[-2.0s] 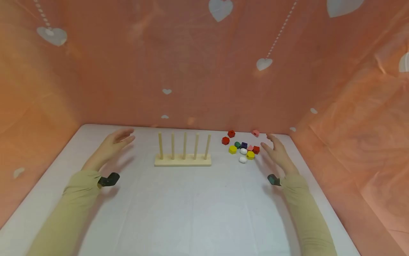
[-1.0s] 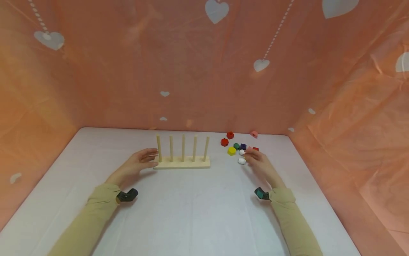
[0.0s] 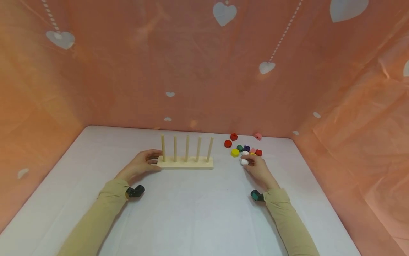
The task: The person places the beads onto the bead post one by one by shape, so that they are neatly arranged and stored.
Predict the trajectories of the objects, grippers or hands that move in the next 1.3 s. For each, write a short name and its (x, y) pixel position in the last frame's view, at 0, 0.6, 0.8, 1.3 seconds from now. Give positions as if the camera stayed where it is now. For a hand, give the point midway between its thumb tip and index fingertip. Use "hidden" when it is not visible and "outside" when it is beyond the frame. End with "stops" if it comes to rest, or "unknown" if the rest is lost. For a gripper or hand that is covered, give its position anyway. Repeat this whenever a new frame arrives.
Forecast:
white oval bead: (245, 162) (241, 152) (235, 146) (205, 131)
right hand: (240, 162) (237, 152) (231, 147) (201, 131)

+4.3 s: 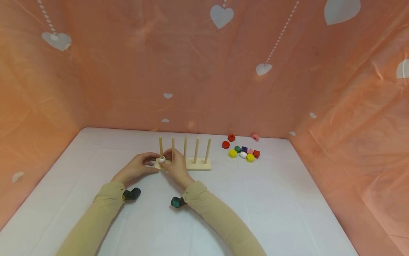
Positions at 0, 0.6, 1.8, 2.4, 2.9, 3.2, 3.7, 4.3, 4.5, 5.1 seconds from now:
wooden five-post bead stand: (184, 165) (184, 165) (184, 165) (184, 165) (188, 166) (190, 166) stops
white oval bead: (243, 154) (243, 154) (243, 154) (243, 154) (243, 154) (243, 154) (241, 154) (241, 139) (237, 132) (198, 126)
left hand: (157, 163) (157, 164) (157, 163) (157, 162) (162, 163) (164, 163) stops
right hand: (159, 159) (163, 158) (231, 156) (245, 153) (242, 153) (241, 154) (237, 155) (237, 139) (233, 132) (195, 126)

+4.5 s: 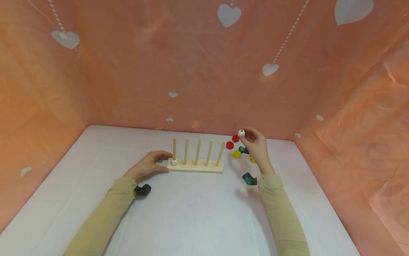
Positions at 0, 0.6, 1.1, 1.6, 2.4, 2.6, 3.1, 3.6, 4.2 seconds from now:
white oval bead: (242, 133) (203, 126) (176, 132) (174, 134) (174, 144) (174, 149) (173, 156) stops
right hand: (237, 133) (199, 126) (172, 131) (169, 134) (172, 141) (171, 147) (170, 155) (174, 158) (191, 170)

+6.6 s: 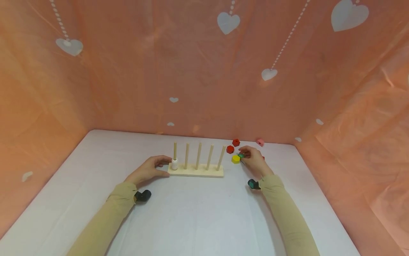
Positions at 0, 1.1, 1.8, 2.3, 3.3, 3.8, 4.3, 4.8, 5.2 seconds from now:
green oval bead: (241, 155) (244, 152) (239, 135) (220, 127) (179, 136) (176, 138) (175, 142) (175, 143) (175, 146)
right hand: (237, 155) (240, 153) (236, 136) (216, 127) (174, 137) (171, 138) (170, 142) (172, 143) (173, 146)

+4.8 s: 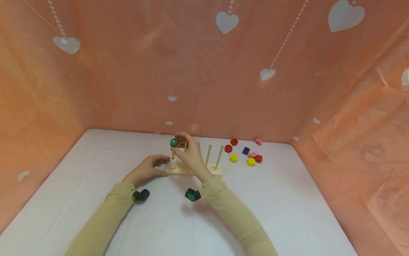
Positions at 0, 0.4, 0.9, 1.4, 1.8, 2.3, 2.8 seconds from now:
green oval bead: (174, 143) (174, 145) (174, 153) stops
right hand: (170, 142) (172, 145) (170, 152) (170, 155) (174, 157) (184, 165) (204, 174)

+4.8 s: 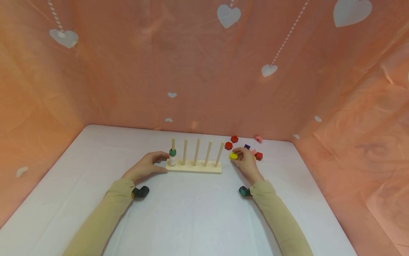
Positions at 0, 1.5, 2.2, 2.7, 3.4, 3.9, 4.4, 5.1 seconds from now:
yellow hexagonal bead: (234, 156) (238, 154) (231, 135) (210, 128) (186, 134) (186, 136) (187, 141) (185, 157)
right hand: (229, 156) (234, 153) (229, 133) (208, 126) (183, 133) (183, 135) (185, 140) (183, 156)

